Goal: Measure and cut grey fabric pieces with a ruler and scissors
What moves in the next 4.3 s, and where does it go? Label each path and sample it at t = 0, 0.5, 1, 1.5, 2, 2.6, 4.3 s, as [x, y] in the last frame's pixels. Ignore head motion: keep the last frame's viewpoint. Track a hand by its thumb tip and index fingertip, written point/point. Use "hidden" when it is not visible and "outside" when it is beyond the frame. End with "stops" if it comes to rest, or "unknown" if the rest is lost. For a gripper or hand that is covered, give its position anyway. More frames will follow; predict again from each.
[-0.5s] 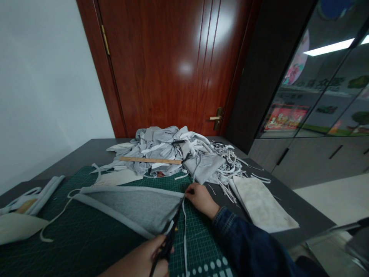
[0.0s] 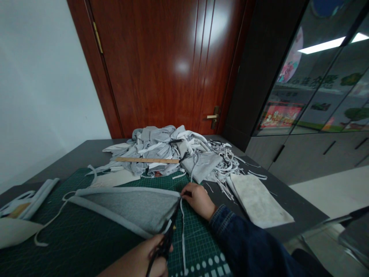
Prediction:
black scissors: [167, 237] [166, 237] [167, 235] [168, 233] [168, 232] [168, 232] [149, 242]
left hand: [177, 262]/[178, 258] [175, 258]/[173, 253] [172, 262]/[171, 262] [172, 261]/[173, 250] unknown
right hand: [184, 197]/[181, 198] [186, 192]/[182, 193] [185, 190]/[182, 191] [185, 191]/[182, 192] [185, 190]/[182, 190] [181, 191]/[175, 189] [185, 193]/[180, 193]

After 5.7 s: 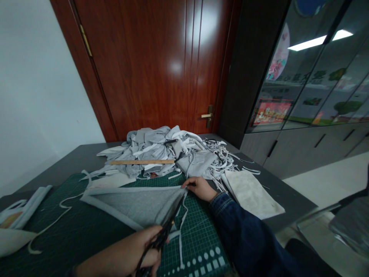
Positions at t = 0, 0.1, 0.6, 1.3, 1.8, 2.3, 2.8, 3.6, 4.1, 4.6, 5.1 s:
black scissors: [163, 233] [163, 233] [165, 230] [165, 229] [166, 227] [171, 222] [173, 220] [175, 219] [175, 218] [164, 217] [143, 190]
triangular grey fabric piece: [142, 205] [142, 205] [141, 205] [142, 205] [142, 202] [143, 201] [143, 200] [142, 200] [142, 200] [142, 200] [153, 206]
left hand: [166, 263]/[169, 247] [165, 262]/[169, 248] [156, 259]/[168, 243] [157, 261]/[165, 244] [161, 257]/[167, 243] [171, 244]/[174, 236] [172, 247]/[176, 235] [177, 242]/[179, 233] [174, 241]/[176, 233] [168, 229]/[170, 223] [133, 203]/[143, 188]
right hand: [188, 189]/[182, 189] [188, 189]/[182, 190] [188, 191]/[184, 194] [184, 206]/[185, 190] [182, 206]/[185, 188] stops

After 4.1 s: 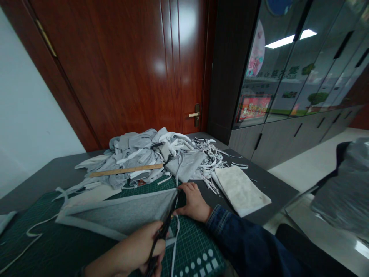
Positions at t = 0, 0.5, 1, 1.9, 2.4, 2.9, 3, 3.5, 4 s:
black scissors: [164, 229] [153, 229] [130, 201] [122, 210] stops
triangular grey fabric piece: [129, 213] [129, 213] [142, 217] [134, 216] [139, 217] [135, 217] stops
left hand: [164, 254]/[167, 244] [157, 242]/[160, 234] [119, 217]/[131, 199] [163, 229]/[168, 223] [141, 251]/[143, 257] [143, 234]/[158, 217] [139, 234]/[161, 216] [143, 234]/[165, 213] [146, 235]/[166, 211]
right hand: [174, 217]/[176, 190] [173, 217]/[176, 188] [174, 214]/[173, 198] [176, 196]/[170, 198] [172, 207]/[164, 213] [163, 218]/[162, 220] [168, 212]/[167, 216] [171, 213]/[164, 220] [171, 212]/[164, 219]

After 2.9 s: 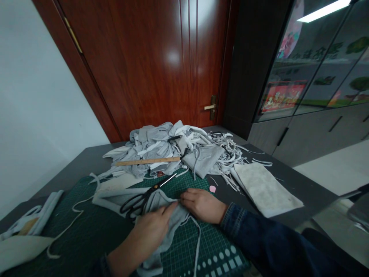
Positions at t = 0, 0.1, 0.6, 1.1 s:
left hand: [164, 220]/[177, 206] [161, 219]/[179, 205] [165, 220]/[183, 203] [167, 221]/[184, 201]
right hand: [183, 208]/[181, 209] [186, 202]/[186, 206] [190, 204]/[184, 210] [190, 203]/[184, 209]

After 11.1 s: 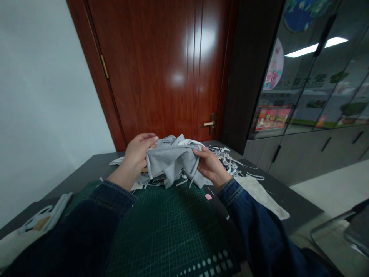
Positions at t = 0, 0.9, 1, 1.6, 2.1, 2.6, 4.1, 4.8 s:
triangular grey fabric piece: [172, 161] [172, 230] [170, 224] [156, 218] [164, 220] [163, 228] [161, 222] [161, 214]
left hand: [157, 136]/[156, 135] [171, 205]/[169, 205] [164, 194]/[162, 194] [145, 189]/[147, 186] [162, 214]/[158, 196] [161, 218]/[156, 198] [164, 195]/[157, 185] [168, 226]/[168, 206]
right hand: [190, 151]/[192, 148] [179, 192]/[177, 177] [182, 188]/[181, 172] [170, 213]/[168, 208] [174, 207]/[170, 203] [161, 208]/[154, 195] [169, 224]/[160, 205] [176, 243]/[169, 224]

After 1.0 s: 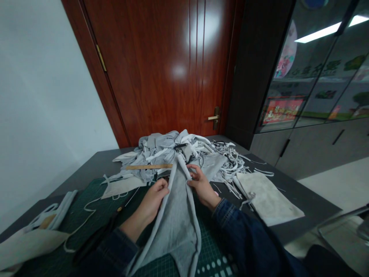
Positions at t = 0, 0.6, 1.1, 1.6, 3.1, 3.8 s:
triangular grey fabric piece: [176, 222] [161, 216] [170, 217] [168, 225] [166, 219] [167, 211]
left hand: [169, 191]/[167, 191] [149, 186]/[151, 182] [168, 210]/[162, 193] [166, 215]/[161, 195] [169, 192]/[161, 181] [173, 223]/[173, 202]
right hand: [188, 185]/[185, 168] [175, 211]/[174, 206] [179, 205]/[175, 200] [166, 205]/[158, 191] [175, 222]/[165, 203] [183, 241]/[175, 222]

